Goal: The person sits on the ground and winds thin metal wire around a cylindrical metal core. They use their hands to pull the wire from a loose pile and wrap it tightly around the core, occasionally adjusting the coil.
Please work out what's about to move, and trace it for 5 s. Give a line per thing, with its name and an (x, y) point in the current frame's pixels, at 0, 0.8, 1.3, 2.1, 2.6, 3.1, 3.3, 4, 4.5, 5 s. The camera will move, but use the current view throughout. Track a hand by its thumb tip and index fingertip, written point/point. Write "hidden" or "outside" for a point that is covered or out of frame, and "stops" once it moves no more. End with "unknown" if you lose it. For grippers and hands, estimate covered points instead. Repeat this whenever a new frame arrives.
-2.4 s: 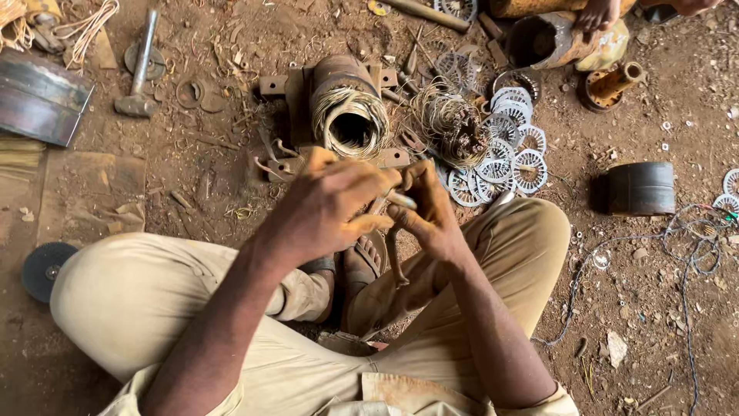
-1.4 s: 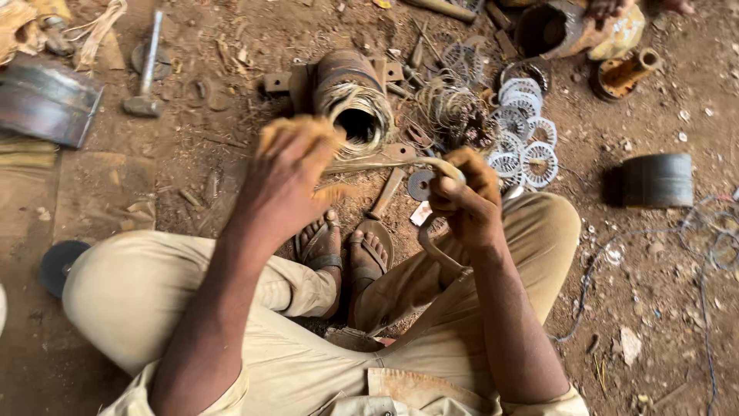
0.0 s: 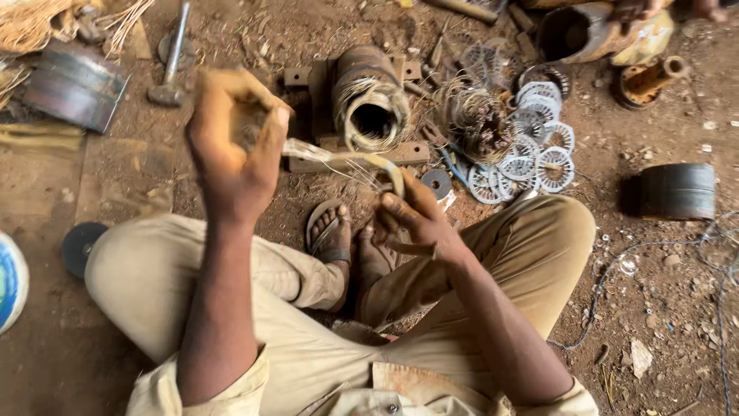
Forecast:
folded hank of pale wire: (375, 164) (416, 170) (404, 158) hidden hidden hidden hidden (6, 89) stops
looped bunch of pale wire strands: hidden hidden hidden hidden hidden (396, 163) (375, 281) (247, 334) (262, 383) (286, 166)
left hand: (283, 99)/(266, 100) (407, 181)/(387, 181) (401, 165)/(400, 150) outside (341, 141)/(324, 128) (390, 161)/(390, 194) (414, 328)/(393, 332) (397, 412)/(383, 384) (341, 352)/(315, 323) (175, 140)/(117, 99)
right hand: (383, 200)/(376, 174) (452, 157)/(438, 180) (436, 173)/(430, 160) (418, 162)/(413, 179) (418, 139)/(416, 139) (423, 141)/(424, 136) (422, 151)/(423, 142) (429, 142)/(425, 130) (332, 260)/(332, 156) (413, 150)/(416, 175)

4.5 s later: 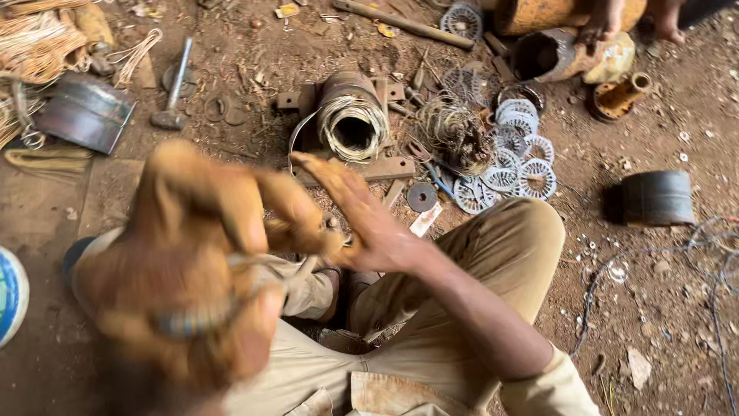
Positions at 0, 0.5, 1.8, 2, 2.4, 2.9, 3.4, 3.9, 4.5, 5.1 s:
looped bunch of pale wire strands: (214, 306) (270, 174) (367, 177) (358, 193) (361, 187) (384, 203) (387, 207) (369, 188) (353, 187) (307, 132)
left hand: (281, 285)/(262, 265) (168, 149)/(119, 113) (335, 190)/(338, 185) (340, 197)/(347, 192) (357, 203)/(339, 182) (411, 241)/(394, 199) (385, 236)/(385, 235) (387, 222)/(383, 194) (361, 202)/(357, 213) (307, 142)/(296, 132)
right hand: (312, 258)/(310, 163) (388, 159)/(394, 184) (446, 129)/(454, 112) (367, 211)/(363, 168) (382, 192)/(394, 188) (377, 167)/(380, 173) (392, 165)/(385, 183) (360, 185)/(357, 178) (362, 185)/(350, 178) (397, 135)/(396, 135)

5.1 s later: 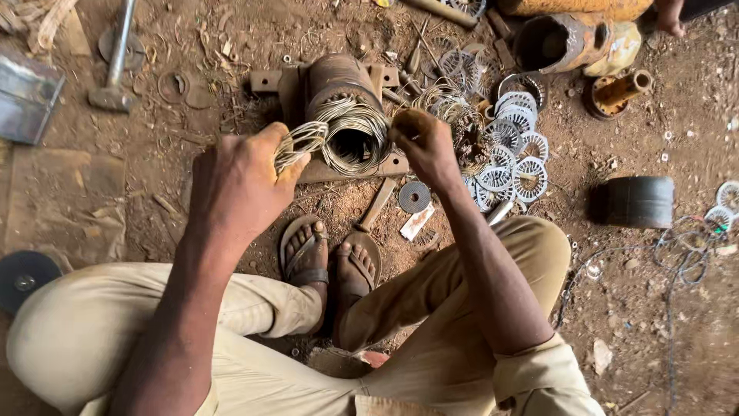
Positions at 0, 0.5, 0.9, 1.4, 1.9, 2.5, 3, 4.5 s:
looped bunch of pale wire strands: (298, 143) (307, 134) (311, 141) (303, 132) (303, 139) (371, 240) (408, 201) (284, 114)
left hand: (299, 156)/(285, 142) (308, 155)/(290, 134) (308, 157)/(295, 143) (293, 146)/(287, 134) (295, 146)/(285, 136) (386, 273)/(397, 214) (411, 208)/(399, 221) (317, 129)/(312, 142)
right hand: (393, 132)/(392, 132) (402, 136)/(396, 131) (379, 153)/(381, 141) (370, 152)/(362, 152) (423, 224)/(415, 222) (464, 275)/(451, 268) (439, 182)/(428, 180) (390, 142)/(391, 154)

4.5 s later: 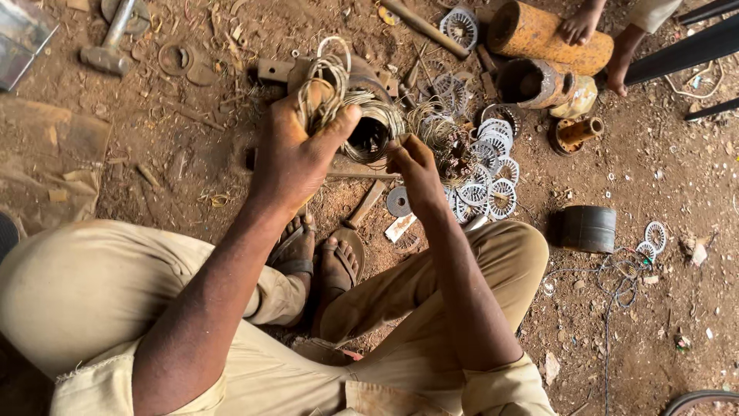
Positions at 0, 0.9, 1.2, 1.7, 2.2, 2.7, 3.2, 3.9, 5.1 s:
looped bunch of pale wire strands: (323, 90) (339, 100) (319, 101) (346, 129) (311, 110) (340, 143) (198, 83) (264, 89) (277, 92)
left hand: (354, 108)/(343, 122) (371, 114)/(359, 129) (355, 117)/(350, 105) (375, 135)/(378, 128) (346, 114)/(337, 135) (373, 147)/(374, 151) (263, 87)/(262, 84) (311, 97)/(296, 116) (327, 102)/(323, 98)
right hand: (392, 144)/(391, 156) (404, 160)/(395, 171) (434, 284)/(433, 270) (519, 289)/(499, 291) (440, 269)/(425, 266) (374, 246)/(373, 251) (303, 306)/(291, 291) (377, 147)/(373, 151) (397, 159)/(398, 153)

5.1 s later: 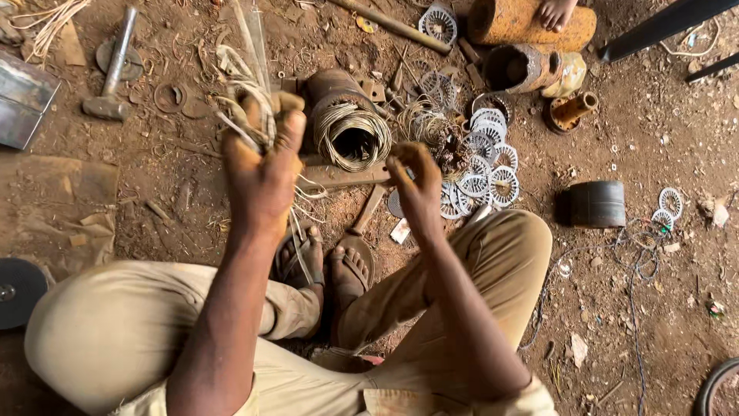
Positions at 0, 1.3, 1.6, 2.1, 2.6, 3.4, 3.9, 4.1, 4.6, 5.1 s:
looped bunch of pale wire strands: (256, 116) (269, 120) (323, 119) (307, 125) (330, 140) (303, 123) (299, 123) (316, 124) (314, 137) (282, 141)
left hand: (304, 118)/(301, 115) (300, 128)/(299, 134) (346, 132)/(344, 141) (332, 133)/(327, 136) (351, 140)/(363, 162) (333, 129)/(331, 149) (331, 126)/(325, 131) (343, 132)/(336, 137) (344, 141)/(344, 171) (324, 141)/(313, 146)
right hand: (387, 161)/(388, 155) (379, 143)/(382, 151) (387, 145)/(387, 150) (395, 182)/(399, 173) (462, 216)/(442, 226) (377, 135)/(389, 150) (399, 183)/(402, 193) (397, 163)/(394, 156) (568, 207)/(549, 231) (380, 201)/(379, 199)

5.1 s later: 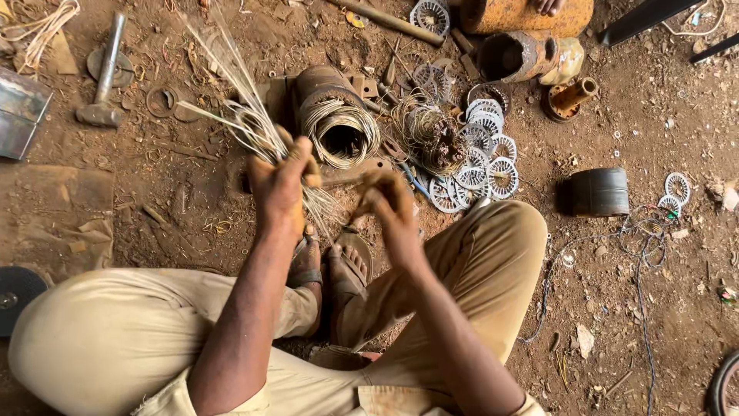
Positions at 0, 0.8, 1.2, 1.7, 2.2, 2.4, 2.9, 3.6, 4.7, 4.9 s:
looped bunch of pale wire strands: (266, 139) (278, 122) (296, 125) (284, 124) (305, 124) (309, 118) (287, 124) (287, 124) (271, 126) (277, 121)
left hand: (307, 137)/(298, 143) (316, 135)/(308, 131) (329, 136)/(323, 137) (317, 138)/(313, 134) (334, 135)/(324, 130) (334, 132)/(325, 125) (322, 136)/(311, 147) (319, 129)/(341, 140) (313, 124)/(303, 127) (319, 126)/(308, 128)
right hand: (369, 196)/(369, 194) (374, 161)/(385, 174) (372, 141)/(388, 151) (370, 136)/(376, 149) (370, 140)/(371, 145) (355, 121)/(365, 140) (367, 154)/(379, 175) (431, 215)/(422, 226) (369, 135)/(393, 143) (369, 132)/(397, 139)

